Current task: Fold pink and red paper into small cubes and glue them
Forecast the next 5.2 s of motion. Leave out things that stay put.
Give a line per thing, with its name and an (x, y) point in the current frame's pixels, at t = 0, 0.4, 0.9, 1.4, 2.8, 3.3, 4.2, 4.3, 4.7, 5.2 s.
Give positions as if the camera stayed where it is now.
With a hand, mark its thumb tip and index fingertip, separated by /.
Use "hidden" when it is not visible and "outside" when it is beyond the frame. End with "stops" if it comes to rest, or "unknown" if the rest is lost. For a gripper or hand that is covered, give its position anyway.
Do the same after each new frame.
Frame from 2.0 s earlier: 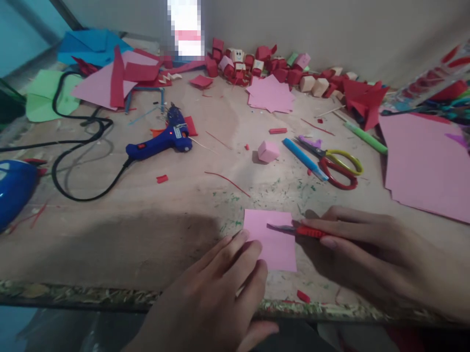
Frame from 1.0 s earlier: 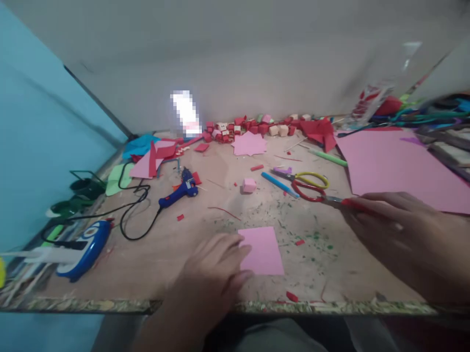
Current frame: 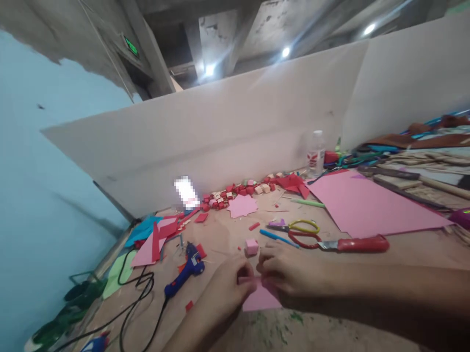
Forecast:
pink paper piece: (261, 294) (249, 265) (249, 276) (250, 271) (250, 242) (246, 240) (257, 249) (255, 249) (249, 253) (249, 253)
pink paper offcut strip: (260, 268) (252, 249) (208, 238) (172, 240) stops
left hand: (248, 282)/(252, 280) (244, 250)/(246, 245) (222, 231)/(207, 222) (248, 256)/(245, 256) (242, 254)/(244, 251) (241, 250)/(244, 252) (254, 257)/(260, 257) (251, 256)/(257, 256) (245, 252)/(253, 254) (244, 253)/(250, 261)
right hand: (264, 276)/(264, 285) (247, 253)/(250, 250) (252, 261)/(250, 264) (255, 252)/(251, 260) (255, 246)/(247, 252) (254, 243)/(253, 250) (252, 249)/(256, 259) (252, 249)/(257, 259) (248, 250)/(253, 262) (248, 250)/(252, 260)

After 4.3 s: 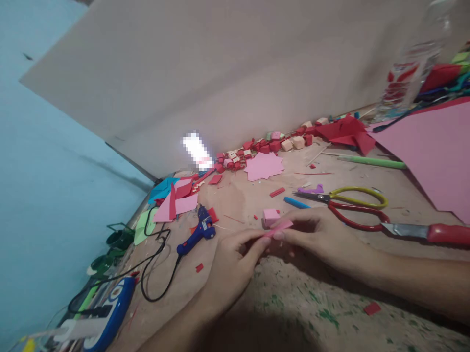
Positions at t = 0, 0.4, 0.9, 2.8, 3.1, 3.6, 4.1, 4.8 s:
pink paper piece: (278, 229) (266, 234) (265, 233) (274, 245) (280, 242) (274, 245) (270, 243) (277, 235)
left hand: (270, 238)/(279, 239) (262, 233)/(274, 236) (261, 234)/(269, 243) unknown
right hand: (272, 233)/(278, 246) (266, 233)/(272, 248) (266, 233)/(271, 245) (270, 241)/(276, 254) (267, 242)/(273, 254) (270, 244)/(273, 255) (269, 239)/(275, 255) (270, 236)/(266, 238)

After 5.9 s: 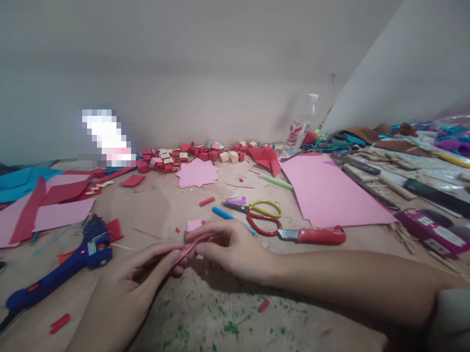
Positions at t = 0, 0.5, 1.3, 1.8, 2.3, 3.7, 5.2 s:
pink paper piece: (191, 246) (192, 247) (184, 240) (194, 245) (188, 247) (188, 247) (176, 247)
left hand: (184, 252)/(187, 249) (180, 252)/(181, 246) (175, 247)/(179, 246) (176, 251)/(179, 253) (177, 249)/(175, 249) (179, 250)/(181, 257) (175, 248)/(180, 253)
right hand: (192, 248)/(181, 243) (191, 249)/(189, 256) (189, 236)/(192, 256) (180, 255)/(179, 256) (181, 253)/(178, 258) (178, 258)/(176, 267) (181, 256)/(178, 263)

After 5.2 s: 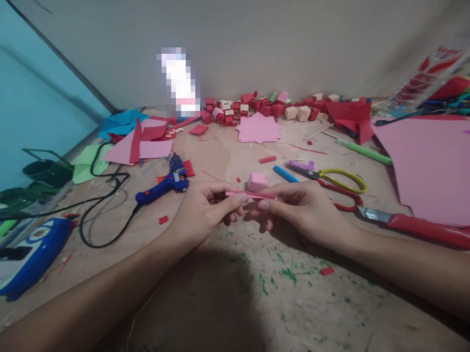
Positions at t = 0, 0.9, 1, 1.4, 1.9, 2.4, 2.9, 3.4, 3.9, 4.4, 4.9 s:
pink paper piece: (250, 196) (249, 195) (251, 196) (253, 196) (253, 194) (252, 198) (255, 201) (265, 192) (253, 199) (253, 202) (256, 197)
left hand: (249, 196)/(250, 202) (250, 197)/(253, 209) (250, 196)/(252, 211) (252, 197)/(251, 218) (248, 194)/(255, 193) (250, 193)/(252, 206) (254, 198)/(255, 199) (249, 202)/(253, 200) (244, 197)/(248, 198) (245, 201)/(244, 206) (254, 198)/(257, 204)
right hand: (256, 204)/(251, 209) (258, 194)/(257, 214) (258, 193)/(258, 215) (257, 199)/(257, 210) (262, 195)/(251, 195) (262, 200)/(250, 194) (255, 203)/(253, 203) (264, 200)/(257, 192) (262, 198)/(258, 202) (262, 195)/(259, 198) (260, 197)/(255, 192)

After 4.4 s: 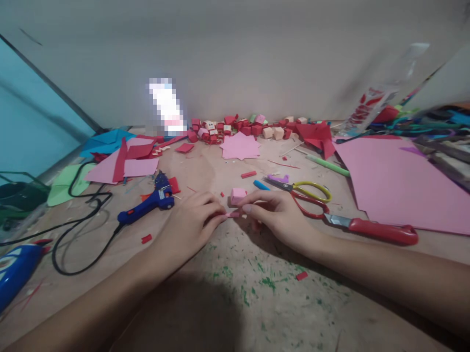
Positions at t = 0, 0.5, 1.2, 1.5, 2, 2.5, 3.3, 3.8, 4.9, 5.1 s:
pink paper piece: (234, 214) (236, 210) (231, 216) (233, 216) (233, 212) (234, 211) (243, 210) (237, 212) (237, 210) (231, 207)
left hand: (227, 213)/(227, 218) (233, 210)/(237, 216) (232, 213)/(231, 226) (228, 212)/(234, 221) (228, 209)/(230, 222) (232, 217)/(234, 207) (227, 209)/(228, 210) (235, 215)/(239, 217) (226, 207)/(228, 216) (225, 205)/(227, 212)
right hand: (240, 207)/(238, 210) (238, 210)/(234, 204) (237, 210)/(238, 217) (237, 208)/(240, 222) (238, 205)/(241, 215) (235, 209)/(240, 221) (232, 217)/(229, 218) (229, 217)/(232, 228) (231, 220)/(225, 218) (237, 210)/(232, 216)

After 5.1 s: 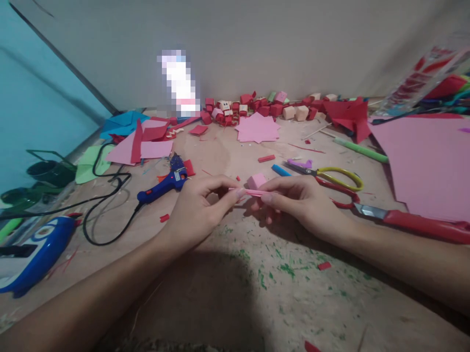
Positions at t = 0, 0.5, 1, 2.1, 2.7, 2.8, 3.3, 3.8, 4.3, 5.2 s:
pink paper piece: (250, 192) (259, 192) (255, 190) (254, 191) (258, 194) (257, 195) (248, 199) (252, 201) (250, 193) (259, 198)
left hand: (244, 189)/(245, 196) (245, 194)/(248, 199) (241, 187)/(242, 194) (247, 189)/(245, 198) (247, 192)/(246, 201) (245, 192)/(246, 202) (253, 200)/(253, 208) (249, 197)/(249, 210) (250, 197)/(252, 197) (247, 197)/(250, 193)
right hand: (257, 195)/(252, 201) (258, 197)/(255, 198) (257, 195)/(248, 198) (257, 191)/(259, 186) (255, 199)/(251, 201) (254, 200)/(251, 203) (249, 207)/(253, 213) (251, 203)/(249, 219) (256, 196)/(259, 213) (254, 204)/(249, 208)

